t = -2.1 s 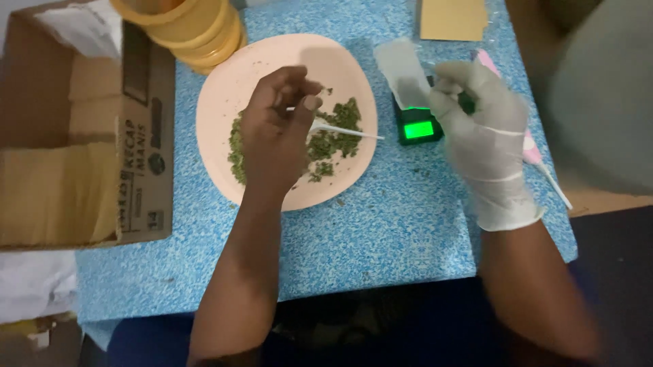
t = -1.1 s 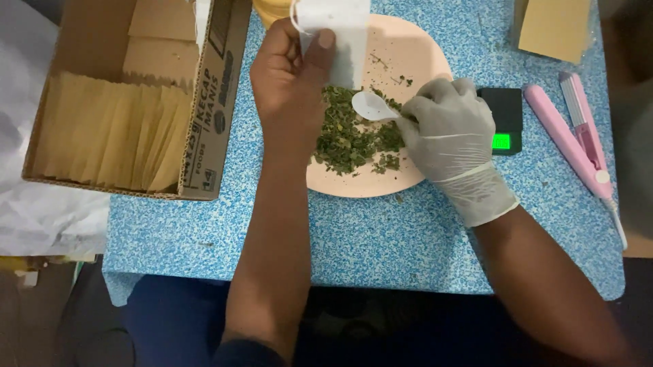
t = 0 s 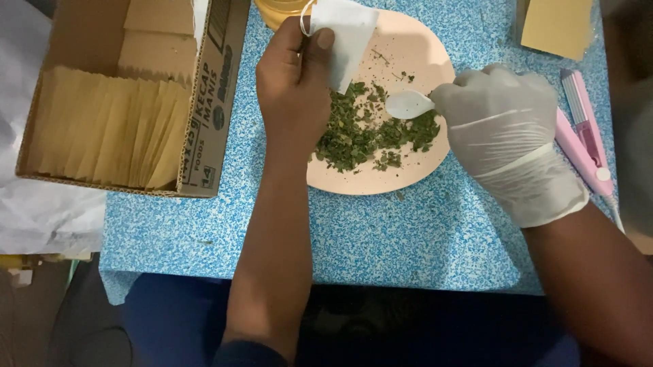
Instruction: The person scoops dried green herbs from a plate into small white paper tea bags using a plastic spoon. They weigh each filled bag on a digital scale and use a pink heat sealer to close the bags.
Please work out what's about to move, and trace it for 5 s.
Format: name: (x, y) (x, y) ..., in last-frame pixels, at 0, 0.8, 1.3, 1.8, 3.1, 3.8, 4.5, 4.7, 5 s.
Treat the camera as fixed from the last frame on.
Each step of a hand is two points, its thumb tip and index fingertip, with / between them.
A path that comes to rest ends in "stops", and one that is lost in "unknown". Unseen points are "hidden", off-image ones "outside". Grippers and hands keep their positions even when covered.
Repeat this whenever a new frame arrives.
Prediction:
white paper tea bag: (345, 41) (347, 43) (349, 41) (350, 43) (388, 85) (394, 85) (391, 70) (372, 52) (363, 37)
white plastic spoon: (428, 103) (433, 100) (401, 110) (388, 118) (487, 47) (458, 56) (448, 38) (494, 6) (396, 109)
left hand: (322, 32)/(328, 54) (323, 34)/(327, 54) (325, 34)/(321, 60) (326, 33)/(322, 61) (368, 71)/(347, 93) (377, 71)/(360, 95) (381, 92)/(390, 52) (370, 76)/(369, 35) (372, 64)/(350, 10)
right hand: (474, 115)/(465, 121) (479, 113)/(472, 120) (429, 120)/(435, 121) (398, 115)/(400, 119) (512, 38)/(501, 32) (490, 39)/(490, 55) (545, 47)/(524, 76) (508, 7)/outside (405, 101)/(407, 107)

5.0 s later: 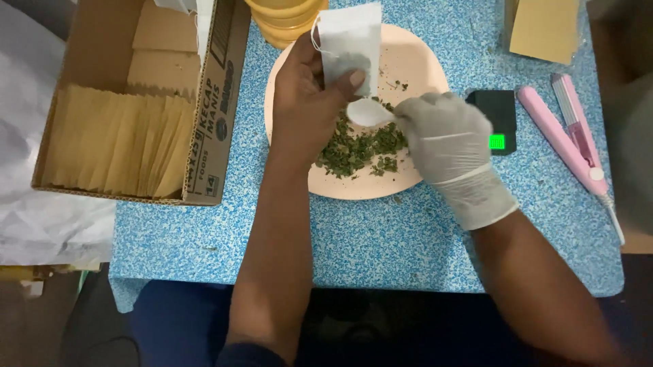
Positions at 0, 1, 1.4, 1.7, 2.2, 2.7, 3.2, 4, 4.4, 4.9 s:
white paper tea bag: (351, 49) (405, 77) (400, 79) (401, 79) (474, 77) (505, 93) (463, 105) (468, 99) (504, 84) (513, 91)
white plastic spoon: (389, 115) (390, 135) stops
left hand: (360, 74)/(339, 25) (369, 64)/(380, 57) (386, 76)/(381, 54) (386, 78)/(379, 53) (403, 85)/(398, 46) (416, 95)/(420, 69) (432, 102)/(429, 80) (451, 106)/(452, 98) (434, 97)/(439, 62) (432, 96)/(435, 62)
right hand: (396, 107)/(398, 113) (424, 97)/(422, 84) (419, 99)/(417, 89) (430, 102)/(433, 78) (484, 98)/(506, 64) (517, 112)/(535, 85) (480, 125)/(491, 90) (478, 124)/(493, 88) (513, 107)/(534, 73) (525, 110)/(545, 80)

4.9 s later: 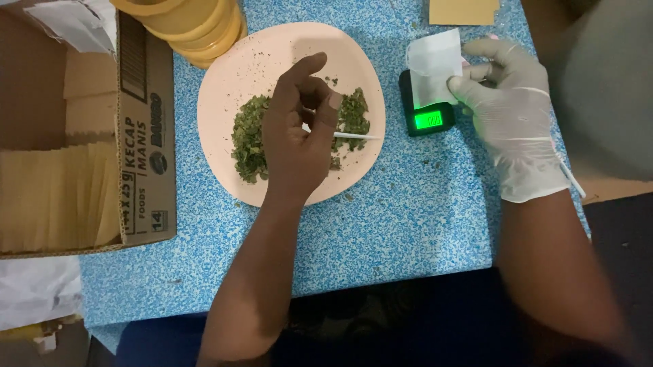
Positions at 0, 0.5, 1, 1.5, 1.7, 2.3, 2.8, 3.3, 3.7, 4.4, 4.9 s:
white paper tea bag: (435, 67) (432, 72) (430, 73) (430, 73) (430, 73) (430, 73) (430, 73) (430, 73) (430, 73) (428, 74) (400, 73)
left hand: (335, 96)/(324, 63) (335, 96)/(325, 62) (334, 97)/(325, 63) (335, 97)/(326, 63) (335, 97)/(326, 64) (336, 97)/(327, 64) (338, 97)/(329, 64) (336, 98)/(330, 65) (337, 99)/(330, 65) (342, 101)/(338, 70) (367, 114)/(340, 62)
right hand: (453, 83)/(464, 50) (453, 74)/(458, 58) (464, 69)/(462, 59) (463, 64)/(464, 59) (461, 62)/(468, 56) (461, 63)/(468, 55) (462, 63)/(465, 57) (461, 62)/(464, 58) (464, 65)/(462, 60) (463, 76)/(458, 55) (436, 83)/(447, 48)

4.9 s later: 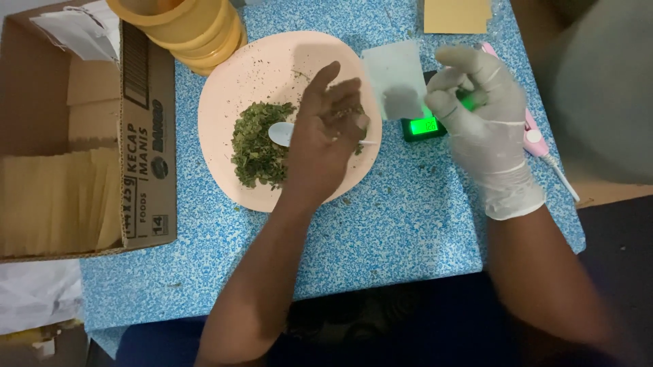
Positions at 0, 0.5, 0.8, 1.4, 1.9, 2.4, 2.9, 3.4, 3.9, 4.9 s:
white paper tea bag: (395, 80) (357, 84) (350, 83) (352, 85) (355, 85) (359, 89) (360, 88) (376, 96) (397, 79) (424, 81)
left hand: (363, 120)/(337, 70) (362, 120)/(321, 62) (350, 118)/(316, 62) (350, 118)/(320, 62) (352, 119)/(324, 62) (355, 123)/(329, 65) (356, 123)/(330, 65) (377, 131)/(344, 75) (377, 130)/(346, 72) (361, 120)/(335, 69)
right hand: (430, 90)/(440, 56) (430, 85)/(427, 58) (429, 89)/(425, 67) (430, 90)/(424, 68) (435, 88)/(430, 67) (457, 89)/(448, 74) (457, 93)/(448, 80) (414, 113)/(416, 77) (417, 108)/(429, 64) (462, 69)/(470, 53)

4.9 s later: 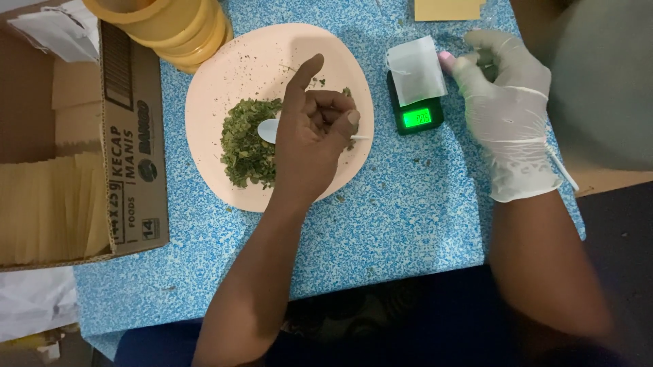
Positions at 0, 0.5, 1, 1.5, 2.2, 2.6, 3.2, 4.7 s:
white paper tea bag: (416, 71) (416, 71) (416, 48) (365, 79) (336, 68) (339, 70) stops
left hand: (351, 115)/(322, 61) (346, 111)/(318, 61) (349, 113)/(326, 66) (368, 125)/(353, 84) (338, 106)/(329, 93) (342, 108)/(333, 98) stops
right hand: (454, 57)/(463, 40) (442, 65)/(449, 55) (449, 63)/(450, 35) (403, 97)/(413, 57) (450, 89)/(436, 71) (446, 90)/(434, 74) (441, 92)/(421, 68) (457, 81)/(439, 55)

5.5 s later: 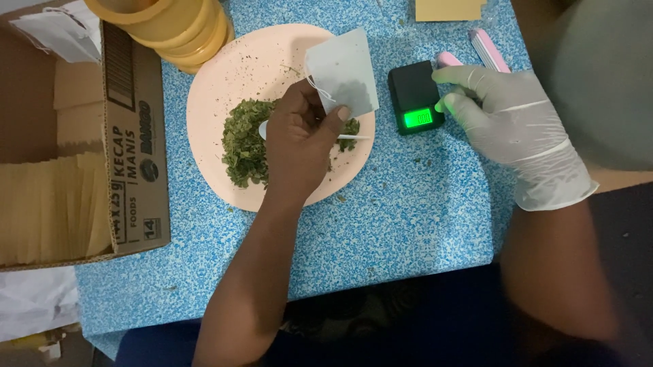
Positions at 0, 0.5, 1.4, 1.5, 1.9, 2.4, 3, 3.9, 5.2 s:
white paper tea bag: (343, 73) (345, 75) (377, 82) (386, 78) (421, 57) (417, 68) (416, 75) stops
left hand: (343, 110)/(334, 100) (345, 111)/(337, 95) (372, 124)/(362, 92) (372, 125)/(361, 90) (357, 115)/(351, 84) stops
right hand: (454, 95)/(438, 76) (457, 92)/(441, 71) (406, 111)/(402, 47) (413, 103)/(412, 41) (443, 79)/(459, 14) (436, 83)/(449, 31) (456, 66)/(455, 39) (446, 61)/(457, 38) (446, 61)/(457, 41)

